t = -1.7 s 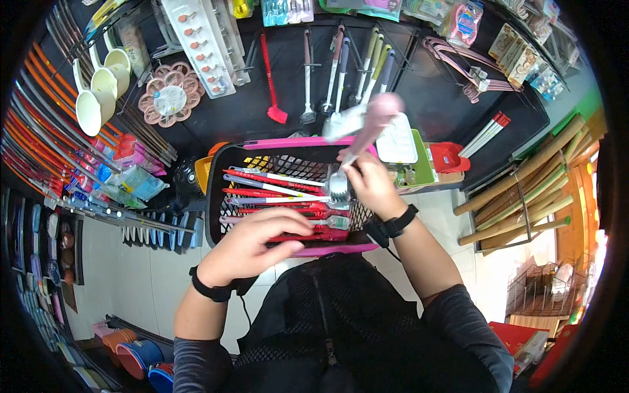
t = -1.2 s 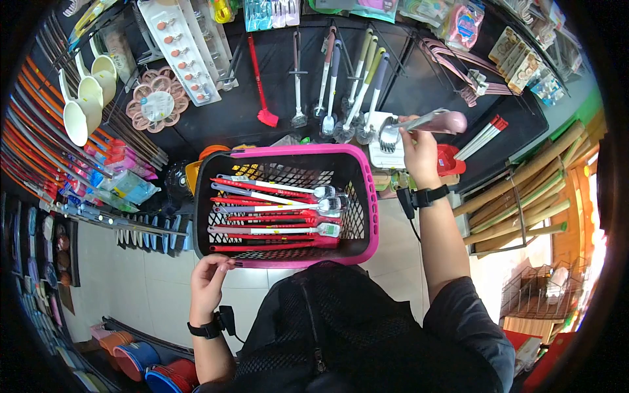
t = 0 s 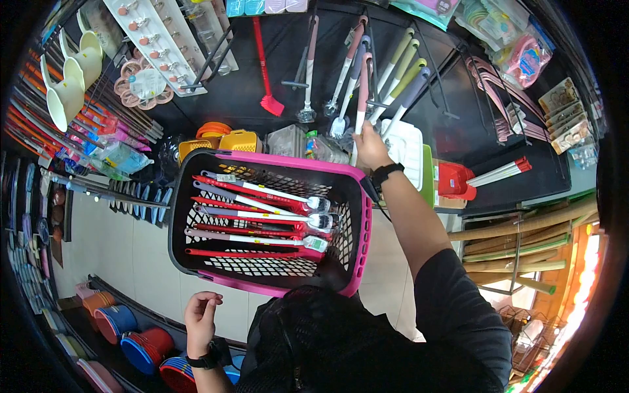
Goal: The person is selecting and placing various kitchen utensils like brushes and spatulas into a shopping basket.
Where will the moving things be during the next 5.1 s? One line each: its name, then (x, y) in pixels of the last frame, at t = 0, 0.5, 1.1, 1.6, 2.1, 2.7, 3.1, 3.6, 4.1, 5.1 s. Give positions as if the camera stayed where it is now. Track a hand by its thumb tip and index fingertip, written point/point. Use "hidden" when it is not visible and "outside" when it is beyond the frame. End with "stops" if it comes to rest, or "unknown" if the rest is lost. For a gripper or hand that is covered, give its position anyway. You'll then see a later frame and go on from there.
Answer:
pink and white long-handled brush: (361, 113) (345, 101) (343, 91) (340, 96) stops
purple and white long-handled brush: (263, 216) (263, 216) (263, 216) (263, 216) (263, 216) (260, 209) (227, 228) (229, 281) (363, 272) (376, 130)
left hand: (214, 300)/(215, 297) (219, 307)/(219, 303) (227, 307)/(228, 304) (219, 291)/(220, 287) (227, 209)/(230, 207) (222, 201)/(226, 202) (205, 227)/(206, 213) (213, 322)/(214, 314) (228, 329)/(234, 314) (199, 291)/(197, 281)
right hand: (355, 135)/(360, 130) (339, 109)/(346, 104) (338, 96)/(345, 96) (354, 160)/(358, 153) (399, 254)/(404, 242) (409, 285)/(416, 273) (361, 279)/(367, 263) (242, 311)/(237, 288) (339, 302)/(337, 295) (373, 129)/(369, 130)

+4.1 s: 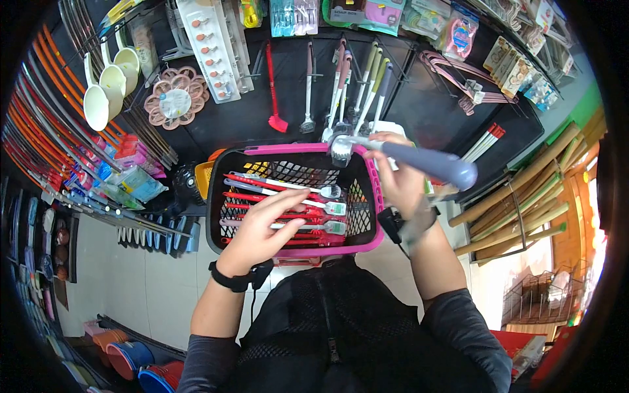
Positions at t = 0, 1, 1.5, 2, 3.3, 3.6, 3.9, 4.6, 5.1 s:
purple and white long-handled brush: (383, 147) (365, 111) (347, 118) (342, 101) stops
purple and white brush with paper tag: (285, 184) (285, 184) (285, 184) (285, 184) (285, 184) (285, 184) (285, 184) (285, 180) (287, 165)
left hand: (298, 222)/(306, 194) (249, 245)/(247, 235) (252, 249)/(249, 241) (252, 250)/(250, 243) (263, 180)/(257, 179) (274, 178)/(273, 179) (287, 179)/(287, 182) (293, 178)/(292, 183) (296, 167)/(296, 169)
right hand: (377, 154)/(374, 145) (363, 108)/(361, 112) (342, 120)/(344, 121) (340, 99)/(344, 103) (423, 205)/(429, 198) (432, 227)/(439, 219) (439, 229)/(445, 221) (443, 221)/(449, 212) (435, 219)/(440, 209)

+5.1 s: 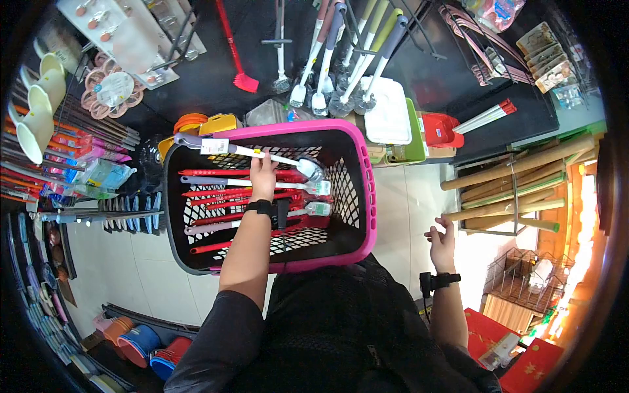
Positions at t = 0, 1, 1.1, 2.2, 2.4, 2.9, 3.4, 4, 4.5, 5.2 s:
purple and white brush with paper tag: (254, 153) (231, 272) (237, 264) (369, 116) (345, 92) (322, 82) (315, 65) (328, 69) stops
pink and white brush with green label: (260, 219) (260, 219) (260, 219) (260, 219) (260, 219) (260, 219) (260, 219) (260, 219) (260, 219) (242, 226)
left hand: (266, 154)/(267, 152) (247, 244)/(242, 228) (249, 238)/(244, 222) (209, 255)/(191, 236) (209, 263)/(193, 245) (219, 272)/(203, 257) (224, 279)/(207, 264) (217, 267)/(207, 254) (223, 224)/(215, 215) (197, 234)/(192, 233)
right hand: (434, 229)/(442, 215) (241, 330)/(233, 291) (233, 327)/(237, 287) (385, 124)/(392, 103) (355, 96)/(356, 85) (324, 79)/(326, 73) (319, 46)/(327, 48) (358, 113)/(365, 103) (427, 224)/(432, 215) (416, 234)/(422, 223)

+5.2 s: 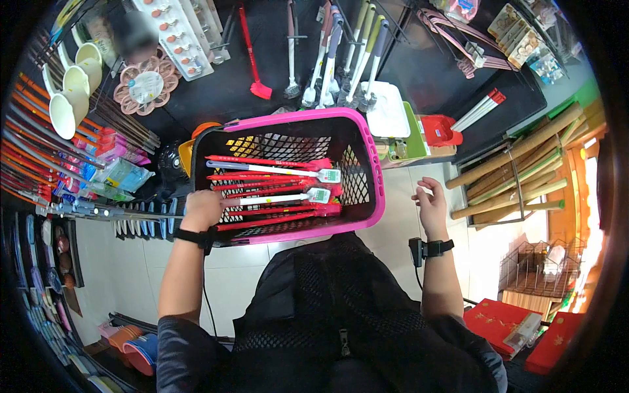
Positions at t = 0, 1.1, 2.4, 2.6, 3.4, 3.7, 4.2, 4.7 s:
pink and white brush with green label: (263, 199) (332, 182) (355, 85) (348, 78) (335, 71) stops
left hand: (223, 203)/(217, 204) (238, 249)/(240, 221) (298, 257)/(285, 245) (302, 264)/(289, 252) (313, 268)/(297, 259) (289, 231)/(274, 220) (242, 167)/(239, 167) (242, 159)/(245, 163)
right hand: (420, 190)/(423, 181) (320, 186)/(309, 161) (356, 91)/(354, 85) (349, 82)/(348, 76) (353, 110)/(354, 102) (390, 175)/(390, 171) (407, 217)/(409, 216) (399, 266)/(403, 265)

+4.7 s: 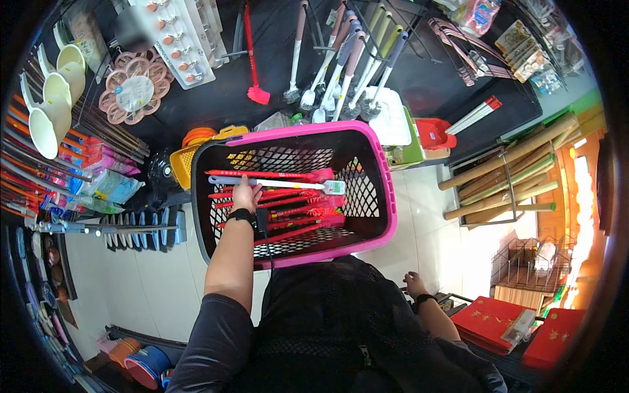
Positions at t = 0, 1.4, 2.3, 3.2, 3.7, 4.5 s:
purple and white brush with green label: (277, 183) (286, 98) (305, 90) (298, 62) stops
left hand: (245, 174)/(248, 178) (289, 105)/(293, 92) (308, 84)/(303, 79) (311, 74)/(288, 65) (304, 253)/(286, 240) (292, 273)/(276, 262)
right hand: (405, 275)/(408, 273) (407, 249)/(408, 245) (419, 238)/(418, 237) (432, 235)/(431, 233) (368, 83)/(365, 71) (356, 98)/(352, 88)

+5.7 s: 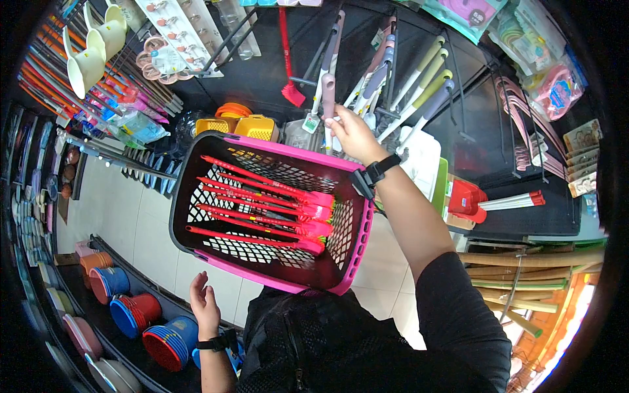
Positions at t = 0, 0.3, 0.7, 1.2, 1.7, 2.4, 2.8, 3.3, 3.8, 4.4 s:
pink and white brush with green label: (328, 120) (313, 120) (308, 120) (306, 120) (311, 115) (318, 105) (322, 95) stops
right hand: (329, 121)/(329, 111) (313, 124)/(315, 113) (306, 124)/(310, 110) (302, 124)/(307, 110) (306, 118)/(311, 109) (320, 86)/(327, 80) (342, 204)/(349, 186) (347, 277)/(354, 258) (325, 290)/(340, 273) (323, 285)/(339, 273)

